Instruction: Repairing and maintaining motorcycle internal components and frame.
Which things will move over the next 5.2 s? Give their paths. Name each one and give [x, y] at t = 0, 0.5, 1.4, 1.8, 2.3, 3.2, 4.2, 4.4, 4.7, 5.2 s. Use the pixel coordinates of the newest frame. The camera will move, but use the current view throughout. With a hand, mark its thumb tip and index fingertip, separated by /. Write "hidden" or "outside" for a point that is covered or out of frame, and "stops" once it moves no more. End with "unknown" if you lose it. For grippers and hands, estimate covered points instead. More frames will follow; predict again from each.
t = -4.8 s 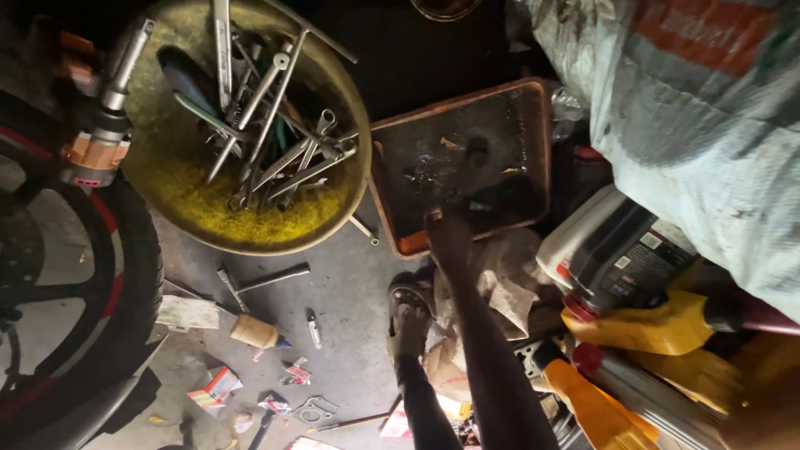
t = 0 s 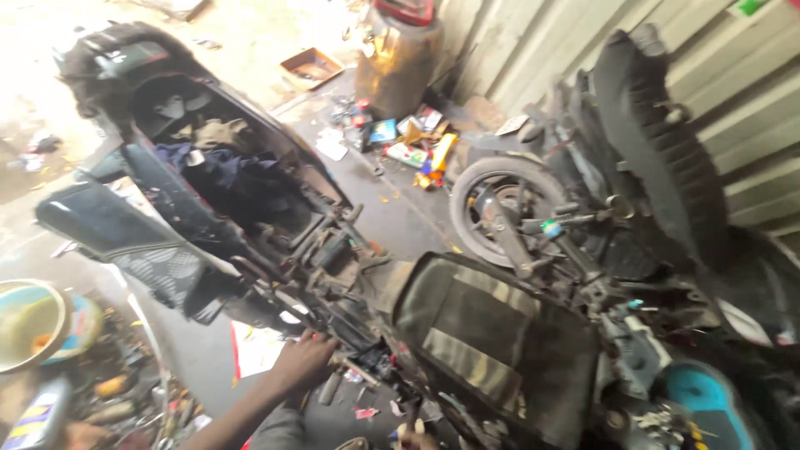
small metal bolt: hidden hidden [358, 267] [369, 255] [348, 258] [336, 251] [334, 256] stops
left hand: [337, 369]/[332, 347] [355, 279]/[353, 272] [352, 294]/[357, 277] [354, 288]/[349, 277] [350, 276]/[352, 277] [343, 268]/[346, 273] [347, 280]/[350, 286] [349, 283]/[351, 290] [348, 282]/[349, 288] [343, 277]/[347, 279]

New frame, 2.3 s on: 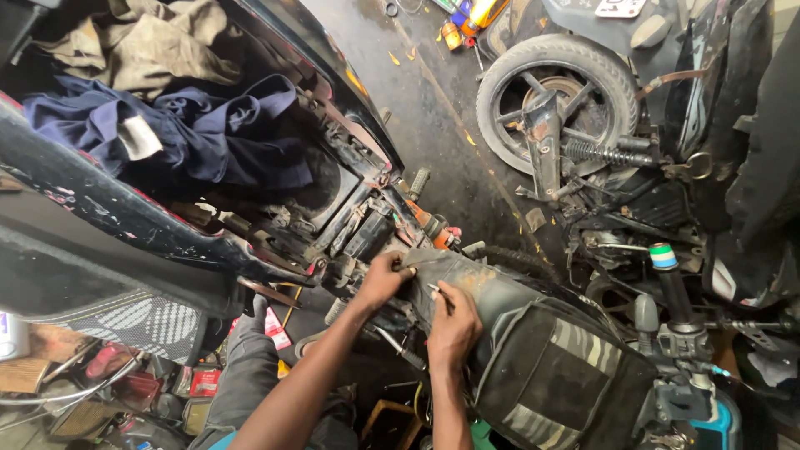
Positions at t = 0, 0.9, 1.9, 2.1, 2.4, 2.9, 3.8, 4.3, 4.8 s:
small metal bolt: [434, 288] [415, 271] [414, 282] [414, 283] [413, 284] [409, 282] [411, 280] [423, 281] [419, 279]
left hand: [413, 271]/[412, 266] [407, 266]/[410, 271] [408, 276]/[411, 282] [409, 277]/[411, 285] [409, 278]/[410, 284] [407, 278]/[412, 281] [408, 280]/[412, 282] [414, 291]/[413, 273] [406, 295]/[407, 279]
right hand: [439, 296]/[445, 283] [422, 278]/[427, 267] [420, 290]/[424, 280] [419, 293]/[424, 282] [419, 292]/[424, 283] [414, 291]/[417, 281] [420, 286]/[421, 276] [427, 280]/[433, 275] [423, 279]/[428, 275]

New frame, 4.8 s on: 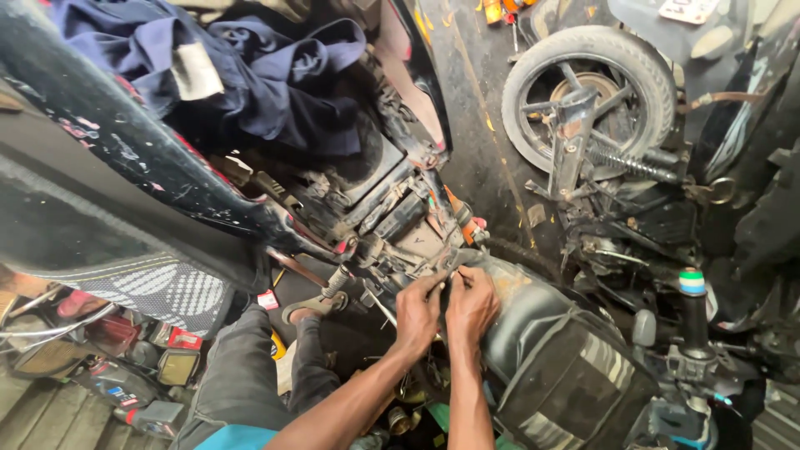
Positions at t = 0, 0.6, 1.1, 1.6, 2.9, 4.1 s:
left hand: [438, 289]/[441, 272] [431, 277]/[429, 271] [437, 270]/[434, 260] [440, 272]/[434, 263] [430, 304]/[446, 269] [434, 293]/[443, 267]

